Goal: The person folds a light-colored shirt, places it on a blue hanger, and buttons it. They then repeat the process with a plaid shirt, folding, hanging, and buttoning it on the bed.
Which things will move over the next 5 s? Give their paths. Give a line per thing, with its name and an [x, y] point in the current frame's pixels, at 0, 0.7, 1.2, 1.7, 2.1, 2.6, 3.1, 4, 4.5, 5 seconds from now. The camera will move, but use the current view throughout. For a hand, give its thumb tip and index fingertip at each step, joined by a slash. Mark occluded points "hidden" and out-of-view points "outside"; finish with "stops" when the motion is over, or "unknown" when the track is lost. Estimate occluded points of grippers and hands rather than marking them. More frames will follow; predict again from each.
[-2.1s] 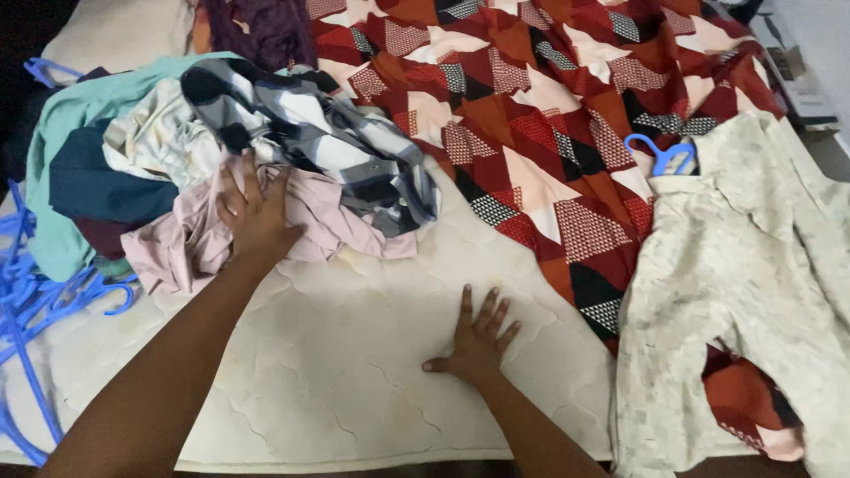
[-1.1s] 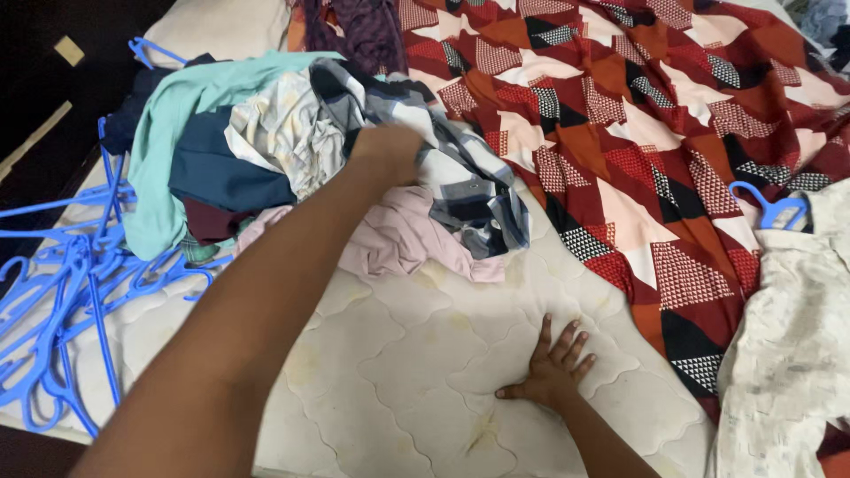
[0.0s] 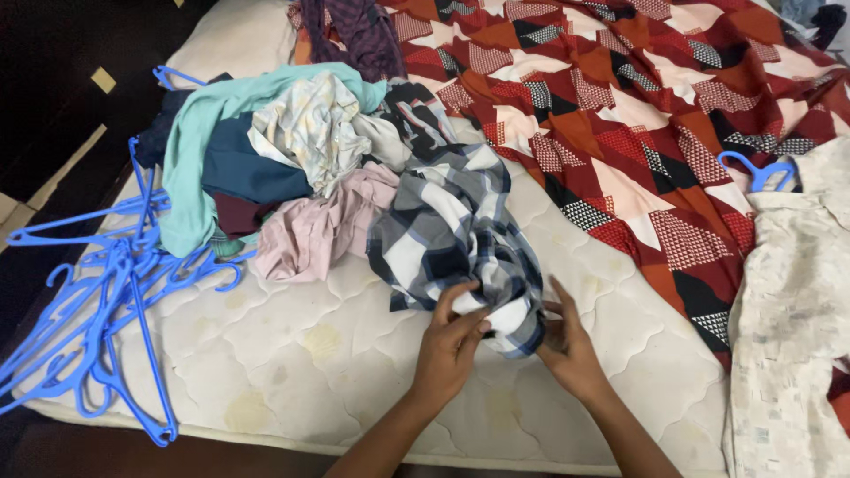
black, grey and white plaid shirt: [458, 246] [452, 259] [470, 271] [473, 263] [481, 280] [477, 292] [470, 289] [656, 281] [723, 246] [720, 279]
left hand: [487, 323]/[492, 309] [465, 332]/[471, 295] [435, 282]/[456, 280] [465, 300]/[453, 250] [480, 322]/[464, 260] [508, 327]/[500, 308] [494, 333]/[505, 321] [769, 215]/[791, 179] [692, 131]/[667, 96] [659, 181]/[626, 173]
right hand: [534, 344]/[551, 284] [511, 327]/[519, 321] [520, 289]/[534, 291] [529, 293]/[523, 287] [582, 301]/[576, 281] [536, 320]/[537, 277] [524, 323]/[529, 293] outside outside outside

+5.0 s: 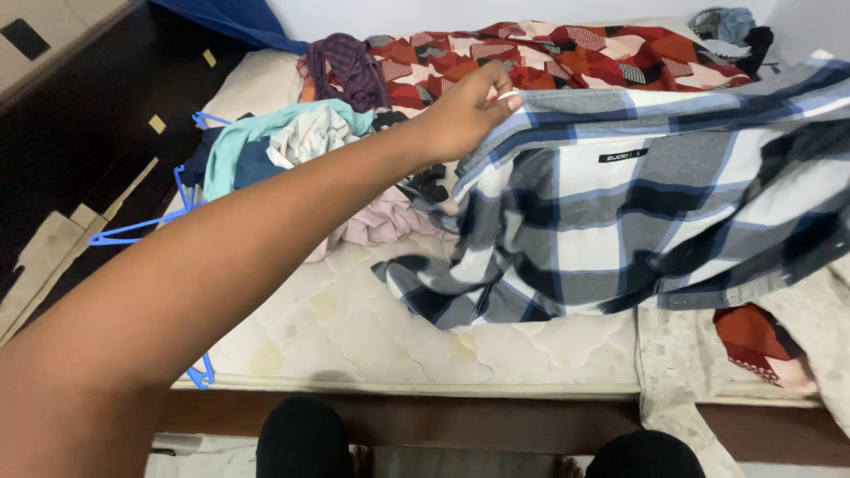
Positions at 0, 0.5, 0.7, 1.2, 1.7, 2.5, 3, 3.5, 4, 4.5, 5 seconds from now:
black, grey and white plaid shirt: [624, 206] [635, 199] [695, 189] [723, 207] [492, 272] [487, 246] stops
blue plastic hanger: [199, 369] [199, 369] [199, 369] [199, 369] [199, 369] [167, 291] [175, 246] [276, 176] [377, 239] [391, 244] [392, 219]
blue plastic hanger: hidden hidden hidden hidden hidden hidden hidden [215, 238] [300, 293] [308, 319] [284, 265]
left hand: [517, 99]/[500, 99] [613, 98]/[602, 104] [713, 19]/[702, 35] [602, 27]/[618, 28] [376, 275]/[369, 267] [196, 319]/[185, 313] [178, 240]/[182, 242] [294, 200]/[295, 198] [458, 290]/[462, 270] [349, 317]/[327, 284] [315, 289]/[306, 246]
right hand: [737, 136]/[762, 115] [675, 132]/[697, 118] [663, 118]/[684, 108] [563, 93]/[584, 89] [418, 171]/[439, 158] [448, 310]/[454, 277] [456, 302]/[465, 276] [464, 289]/[468, 272] [482, 264]/[461, 275] [484, 257]/[464, 266] [504, 250]/[480, 252]

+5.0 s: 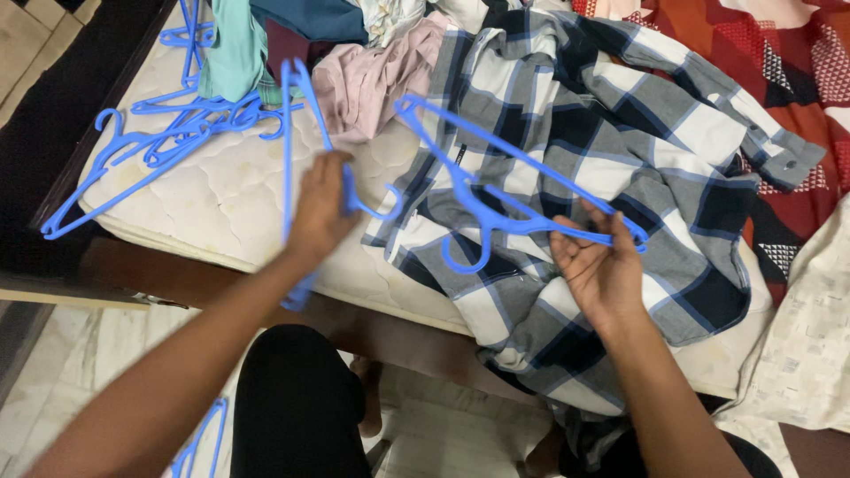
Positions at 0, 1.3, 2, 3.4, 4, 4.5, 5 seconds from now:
black, grey and white plaid shirt: [584, 193] [590, 211] [574, 204] [593, 209] [581, 205] [580, 208] [574, 200]
blue plastic hanger: [505, 193] [535, 162] [482, 165] [445, 133] [451, 120] stops
blue plastic hanger: [316, 183] [108, 124] [108, 124] [108, 124] [108, 124] [108, 124] hidden
left hand: [353, 211]/[346, 154] [409, 204]/[403, 195] [402, 182]/[400, 179] [461, 213]/[488, 239] [465, 234]/[487, 186] [468, 243]/[492, 190] [468, 229]/[483, 174]
right hand: [622, 213]/[583, 205] [573, 236]/[560, 218] [522, 259]/[508, 242] [484, 267]/[488, 244] [504, 256]/[509, 216] [517, 244]/[512, 230] [544, 247]/[544, 219]

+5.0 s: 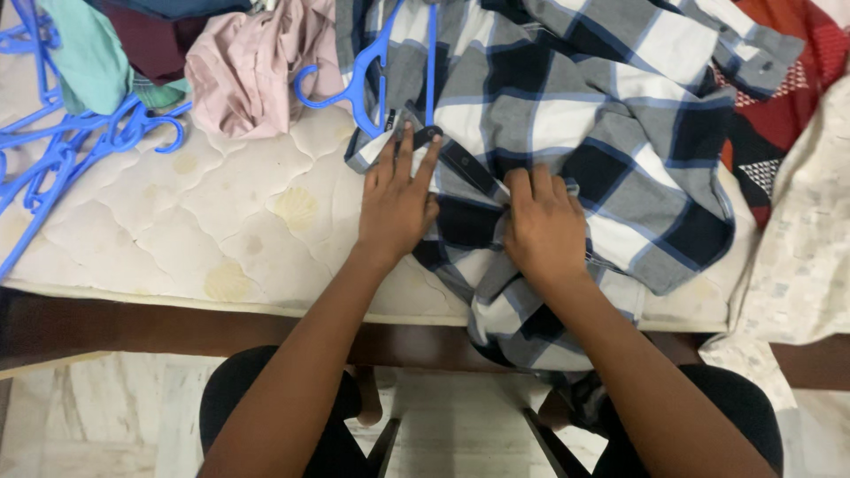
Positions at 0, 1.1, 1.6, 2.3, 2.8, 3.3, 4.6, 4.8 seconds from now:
black, grey and white plaid shirt: [545, 146] [579, 163] [583, 141] [598, 139] [596, 130] [530, 147] [552, 154] [540, 149]
blue plastic hanger: [379, 80] [379, 80] [379, 80] [379, 80] [379, 80] [379, 80] [328, 164] [310, 165]
left hand: [432, 200]/[437, 136] [424, 194]/[423, 126] [452, 129]/[429, 116] outside [439, 23]/[396, 22] [377, 98]/[377, 83] [369, 192]/[309, 157] [363, 195]/[306, 154]
right hand: [517, 210]/[513, 179] outside/[845, 112] [688, 150]/[709, 109] [565, 185]/[568, 155] [433, 60]/[461, 3] [598, 13]/outside [673, 205]/[744, 193] [667, 216]/[701, 193]

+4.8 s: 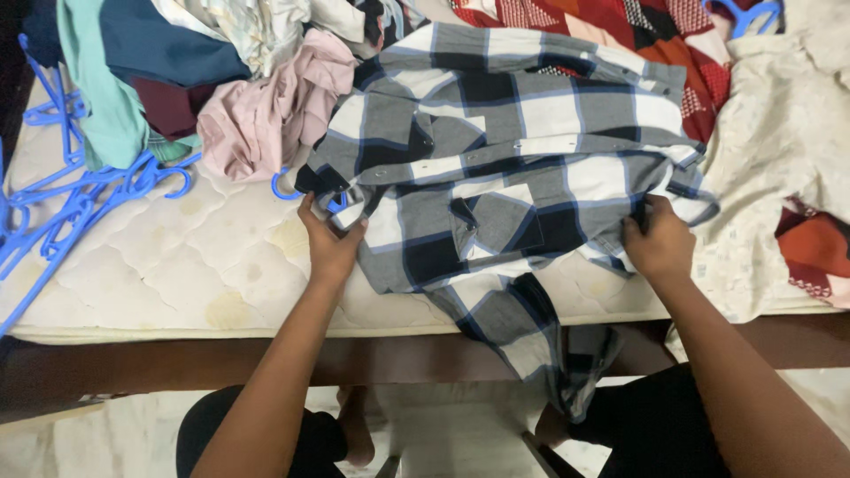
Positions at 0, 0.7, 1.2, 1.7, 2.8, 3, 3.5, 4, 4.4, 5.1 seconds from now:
black, grey and white plaid shirt: [511, 173] [516, 198] [525, 178] [516, 172] [509, 179] [512, 174] [509, 175] [513, 176] [512, 170] [495, 178]
blue plastic hanger: [319, 197] [332, 232] [295, 191] stops
left hand: [364, 223]/[312, 193] [332, 251]/[313, 232] [404, 235]/[394, 215] [399, 247]/[399, 228] [345, 261]/[338, 238] [345, 260]/[330, 239] [404, 219]/[404, 214] [398, 223]/[400, 205] [403, 207]/[403, 204] [400, 204]/[399, 200]
right hand: [628, 222]/[652, 199] [596, 236]/[601, 221] [454, 231]/[453, 205] [453, 201]/[460, 195] [439, 224]/[448, 217] [437, 226]/[439, 217] [422, 237]/[418, 224] [420, 236]/[418, 225] [414, 240]/[413, 229] [411, 218]/[409, 206]

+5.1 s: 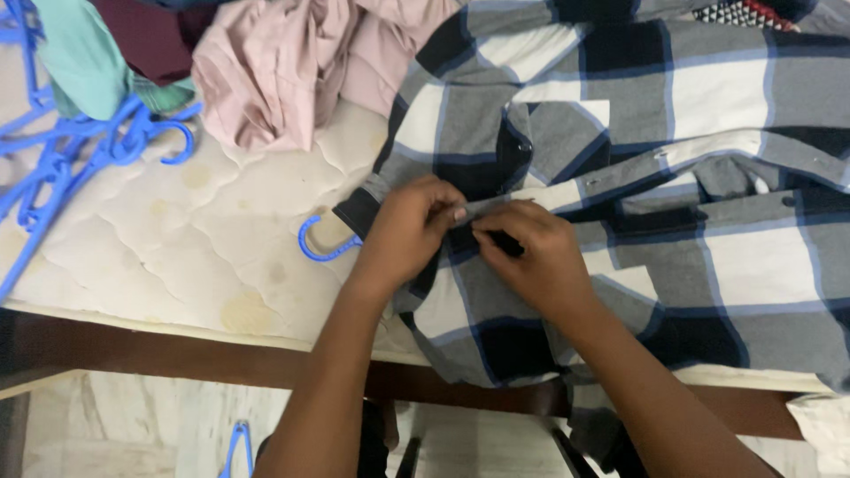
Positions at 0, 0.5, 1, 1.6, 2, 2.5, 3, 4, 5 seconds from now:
black, grey and white plaid shirt: [618, 199] [608, 209] [598, 210] [597, 209] [596, 207] [595, 203] [595, 204] [634, 203] [632, 200]
left hand: [462, 213]/[461, 207] [463, 217]/[457, 215] [466, 215]/[468, 219] [461, 226]/[469, 220] [459, 228]/[467, 219] [461, 223]/[462, 221] [390, 214]/[381, 138] [515, 209]/[514, 203] [506, 204]/[514, 200]
right hand: [479, 240]/[478, 224] [475, 239]/[476, 226] [468, 237]/[470, 229] [471, 231]/[473, 207] [473, 234]/[477, 223] [471, 233]/[476, 225] [512, 244]/[511, 229] [525, 228]/[523, 215] [525, 220]/[523, 205]

